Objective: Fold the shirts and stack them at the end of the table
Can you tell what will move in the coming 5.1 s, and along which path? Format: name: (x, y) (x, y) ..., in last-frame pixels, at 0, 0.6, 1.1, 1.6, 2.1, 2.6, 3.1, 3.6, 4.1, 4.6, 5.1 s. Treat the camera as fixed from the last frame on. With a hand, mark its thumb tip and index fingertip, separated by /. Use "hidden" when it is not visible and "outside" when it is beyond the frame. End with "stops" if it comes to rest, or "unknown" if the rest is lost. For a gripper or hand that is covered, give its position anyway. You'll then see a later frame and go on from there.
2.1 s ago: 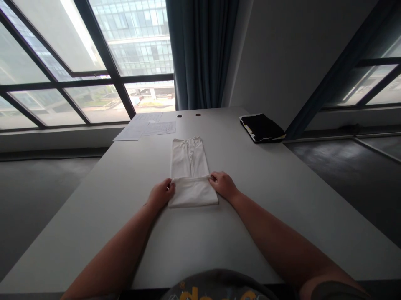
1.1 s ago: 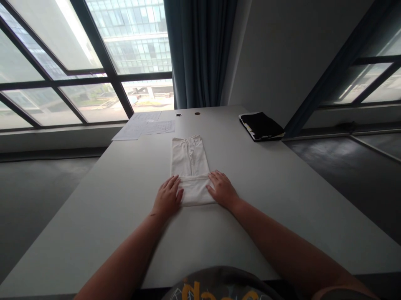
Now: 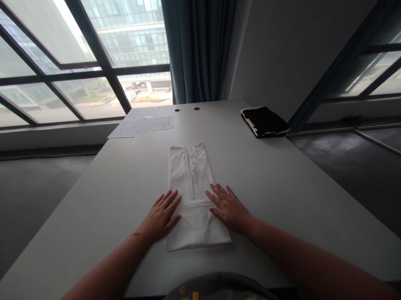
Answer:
white shirt: (193, 193) (193, 196) (194, 194) (194, 198) (195, 203) (195, 202) (195, 203) (195, 204) (194, 204) (195, 204) (196, 201)
left hand: (178, 215)/(182, 197) (177, 154)/(175, 149) (172, 147)/(173, 142) (168, 172)/(169, 171) (178, 189)/(180, 181) (170, 191)/(177, 189) (182, 173)/(184, 166) (171, 171)/(170, 165) (169, 167)/(170, 163) stops
right hand: (210, 208)/(205, 192) (198, 152)/(198, 147) (202, 147)/(198, 140) (213, 169)/(206, 168) (214, 181)/(206, 179) (216, 184)/(212, 185) (203, 175)/(199, 164) (209, 164)/(207, 157) (210, 160)/(206, 161) stops

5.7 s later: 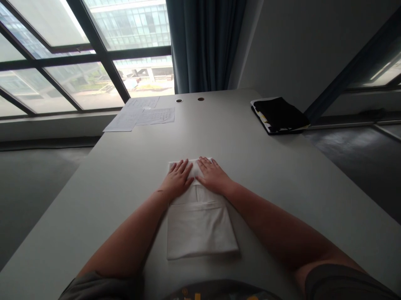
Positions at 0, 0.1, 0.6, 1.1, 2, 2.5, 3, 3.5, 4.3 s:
white shirt: (198, 207) (198, 206) (199, 201) (196, 204) (199, 216) (198, 195) (196, 192) (196, 188) (204, 183)
left hand: (191, 177)/(193, 164) (193, 179)/(193, 165) (188, 171)/(189, 160) (183, 258)/(188, 238) (173, 237)/(181, 233) (170, 179)/(169, 190) (178, 175)/(179, 168) (180, 170)/(183, 171) (205, 179)/(202, 166)
right hand: (196, 174)/(195, 160) (195, 176)/(196, 161) (200, 168)/(200, 156) (225, 252)/(209, 226) (230, 229)/(221, 228) (218, 177)/(223, 189) (211, 180)/(207, 168) (204, 177)/(205, 165) (210, 170)/(207, 162)

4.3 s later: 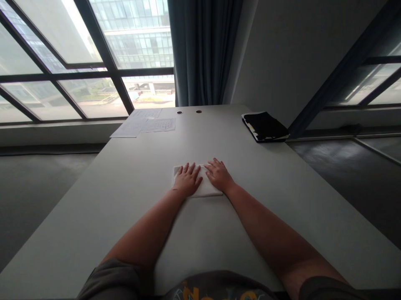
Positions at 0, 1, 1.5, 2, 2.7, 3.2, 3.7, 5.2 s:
white shirt: (201, 182) (201, 196) (201, 195) (213, 186) (229, 110) (249, 116) (265, 120) (265, 120)
left hand: (202, 178)/(200, 167) (195, 177)/(194, 178) (194, 175)/(193, 177) (193, 182)/(198, 175) (210, 182)/(211, 169) (209, 180)/(212, 167) (209, 180)/(211, 167) (183, 180)/(182, 170)
right hand: (207, 171)/(204, 164) (206, 173)/(205, 171) (207, 182)/(200, 172) (222, 175)/(213, 163) (240, 104)/(237, 90) unknown

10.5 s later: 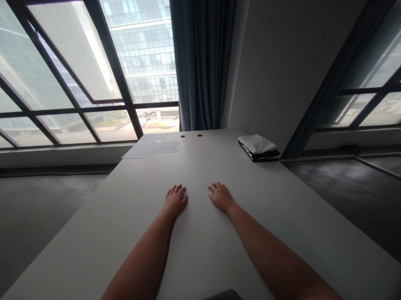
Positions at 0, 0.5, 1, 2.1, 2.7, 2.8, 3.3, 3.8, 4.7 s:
white shirt: (257, 142) (257, 142) (257, 142) (257, 142) (257, 142) (257, 142) (257, 142) (254, 142) (201, 191)
stack of folded black and light shirts: (260, 154) (260, 154) (260, 154) (260, 154) (260, 154) (260, 154) (260, 154) (257, 154) (209, 212)
right hand: (210, 194)/(208, 187) (210, 194)/(208, 187) (210, 194)/(208, 187) (210, 194)/(208, 187) (230, 178)/(230, 174) (237, 173)/(240, 171) (251, 162)/(260, 163) (250, 163)/(251, 164) (191, 229)/(192, 230)

